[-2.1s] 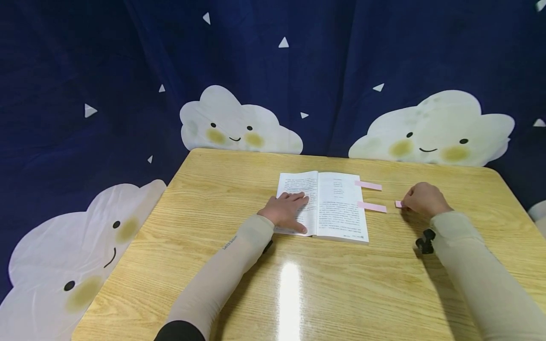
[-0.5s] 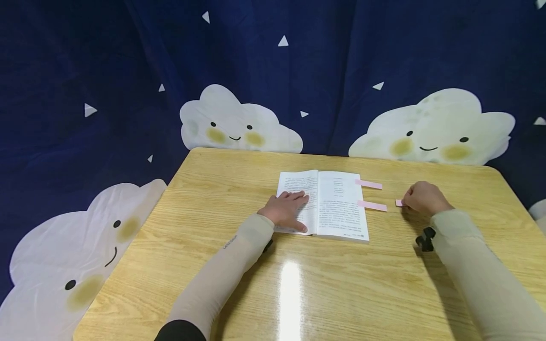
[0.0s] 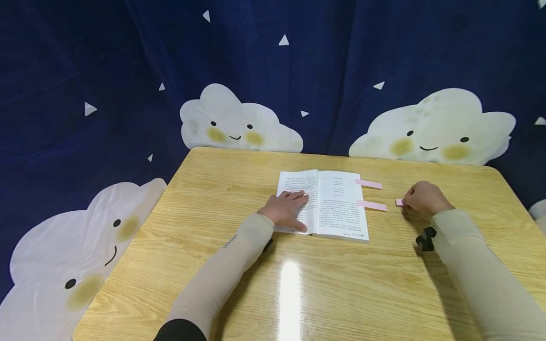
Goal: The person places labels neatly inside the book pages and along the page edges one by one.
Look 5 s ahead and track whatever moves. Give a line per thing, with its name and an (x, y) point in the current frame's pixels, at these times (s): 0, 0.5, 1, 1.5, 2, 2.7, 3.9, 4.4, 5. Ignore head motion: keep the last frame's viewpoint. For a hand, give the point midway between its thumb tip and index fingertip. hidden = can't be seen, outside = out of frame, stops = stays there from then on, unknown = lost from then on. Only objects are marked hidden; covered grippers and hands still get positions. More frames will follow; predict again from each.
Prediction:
pink sticky label: hidden (401, 202) (400, 204) (393, 211) (378, 221) (369, 227) (368, 227) (372, 228) hidden
right hand: (409, 204) (407, 204) (404, 206) (395, 210) (377, 220) (371, 227) stops

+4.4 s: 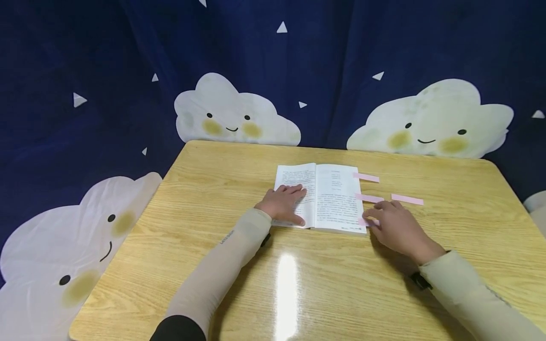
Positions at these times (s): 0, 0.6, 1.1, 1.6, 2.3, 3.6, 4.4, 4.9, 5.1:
right hand: (368, 222) (365, 224) (368, 225) (366, 224) (367, 225) (363, 215) (367, 211) (368, 206) (368, 203)

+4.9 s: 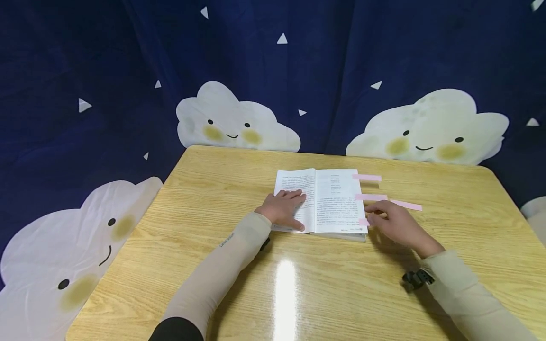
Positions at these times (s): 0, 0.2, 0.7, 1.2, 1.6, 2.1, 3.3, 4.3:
pink sticky label: (365, 222) (366, 219) (373, 214) (364, 201) (363, 201) (339, 187) (266, 190) (265, 216)
right hand: (368, 212) (368, 210) (368, 198) (361, 195) (352, 198) (338, 189) (312, 197) (334, 230)

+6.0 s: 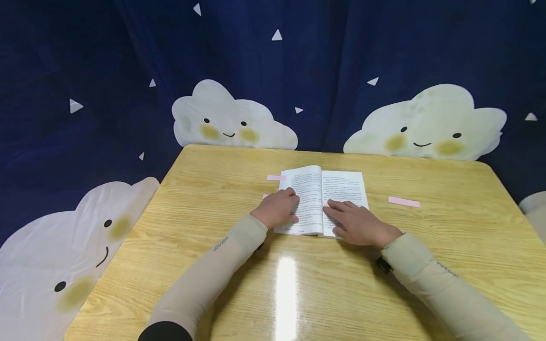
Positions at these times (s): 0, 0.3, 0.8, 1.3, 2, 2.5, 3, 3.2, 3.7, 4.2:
right hand: (330, 218) (333, 220) (353, 222) (401, 197) (414, 193) (407, 201) stops

